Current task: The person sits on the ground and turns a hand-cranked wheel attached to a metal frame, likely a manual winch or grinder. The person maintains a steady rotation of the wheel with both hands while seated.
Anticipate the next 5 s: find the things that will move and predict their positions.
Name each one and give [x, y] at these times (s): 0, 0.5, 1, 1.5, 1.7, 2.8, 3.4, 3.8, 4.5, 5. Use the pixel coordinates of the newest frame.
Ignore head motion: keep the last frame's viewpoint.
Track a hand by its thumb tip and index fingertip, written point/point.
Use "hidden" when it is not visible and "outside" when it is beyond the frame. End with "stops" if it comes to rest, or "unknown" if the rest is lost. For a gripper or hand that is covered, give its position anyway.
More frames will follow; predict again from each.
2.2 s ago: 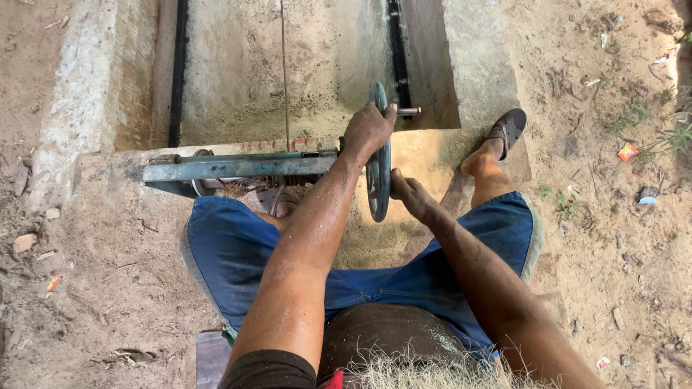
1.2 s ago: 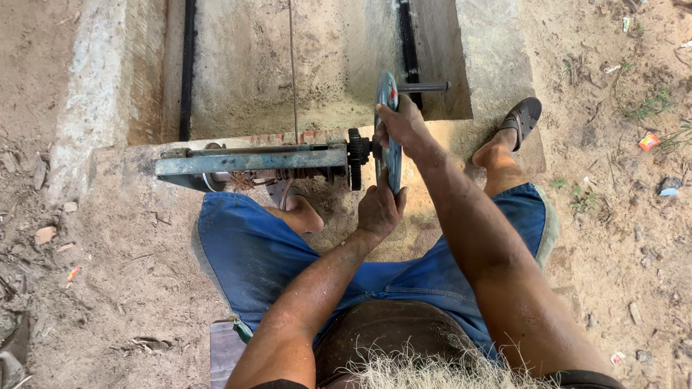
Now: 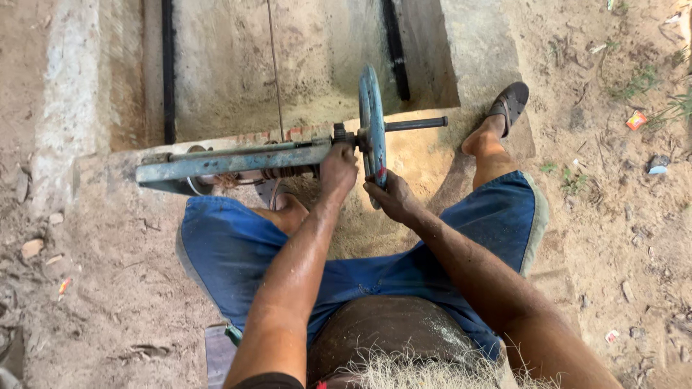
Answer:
left hand: [355, 150]/[354, 148] [387, 86]/[371, 95] [393, 151]/[372, 136] [392, 190]/[385, 186] [384, 180]/[374, 165] [397, 117]/[377, 123] [395, 174]/[380, 164] [351, 146]/[352, 135] [393, 83]/[385, 113] [398, 122]/[384, 131]
right hand: [365, 182]/[369, 183] [360, 211]/[366, 193] [403, 159]/[405, 159] [363, 102]/[364, 109] [361, 112]/[362, 118] [392, 132]/[384, 121] [364, 89]/[365, 92] [367, 130]/[374, 104] [365, 161]/[368, 145] [381, 202]/[377, 189]

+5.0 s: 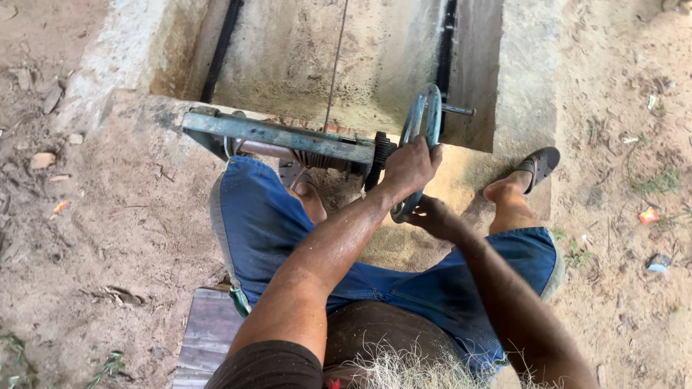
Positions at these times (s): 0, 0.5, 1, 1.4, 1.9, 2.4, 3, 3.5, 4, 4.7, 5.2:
left hand: [441, 148]/[424, 153] [429, 190]/[412, 162] [420, 210]/[406, 181] [417, 216]/[403, 186] [398, 229]/[396, 202] [412, 138]/[407, 130] [445, 105]/[428, 117] [440, 129]/[421, 130] [431, 178]/[414, 158] [410, 227]/[403, 210] [390, 201]/[393, 201]
right hand: [403, 216]/[402, 203] [426, 128]/[440, 111] [423, 108]/[441, 103] [418, 117]/[444, 105] [418, 149]/[443, 128] [411, 180]/[439, 153] [412, 206]/[435, 170] [413, 220]/[427, 192] [416, 239]/[415, 215] [424, 109]/[421, 121] [411, 147]/[423, 153]

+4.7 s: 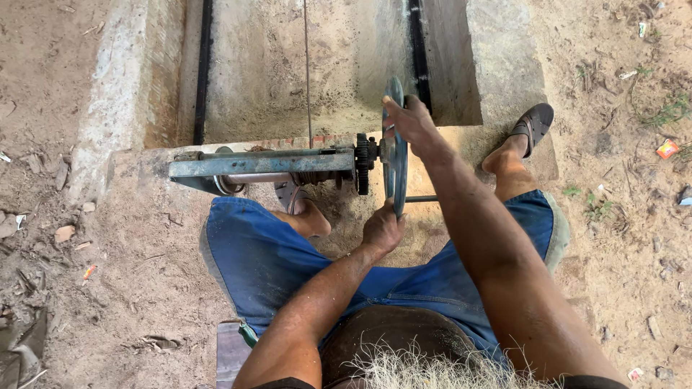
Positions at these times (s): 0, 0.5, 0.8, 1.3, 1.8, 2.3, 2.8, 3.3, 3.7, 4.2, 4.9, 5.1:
left hand: [406, 214]/[397, 198] [382, 194]/[385, 193] [370, 147]/[372, 146] [398, 92]/[391, 105] [409, 98]/[404, 115] [412, 123]/[398, 128] [413, 165]/[398, 160] [413, 193]/[397, 177] [412, 205]/[399, 192] [402, 221]/[398, 208] [381, 128]/[380, 125] [396, 95]/[390, 101]
right hand: [387, 100]/[389, 111] [385, 138]/[399, 141] [387, 165]/[396, 165] [382, 197]/[391, 196] [378, 212]/[382, 208] [386, 221]/[381, 201] [417, 117]/[415, 125] [387, 89]/[392, 99] [383, 94]/[388, 106] [389, 127]/[394, 127] [387, 187]/[393, 186] [383, 199]/[389, 199]

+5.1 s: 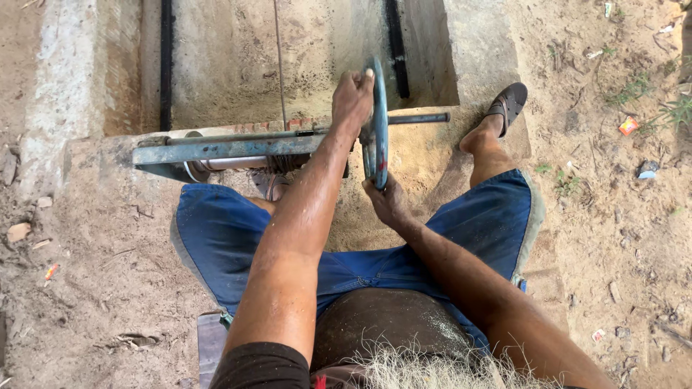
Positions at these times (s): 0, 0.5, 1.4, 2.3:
left hand: [372, 71]/[365, 77] [391, 84]/[380, 92] [393, 158]/[377, 143] [367, 208]/[369, 196]
right hand: [362, 179]/[368, 179] [365, 201]/[362, 183] [393, 124]/[392, 127] [367, 104]/[369, 115]

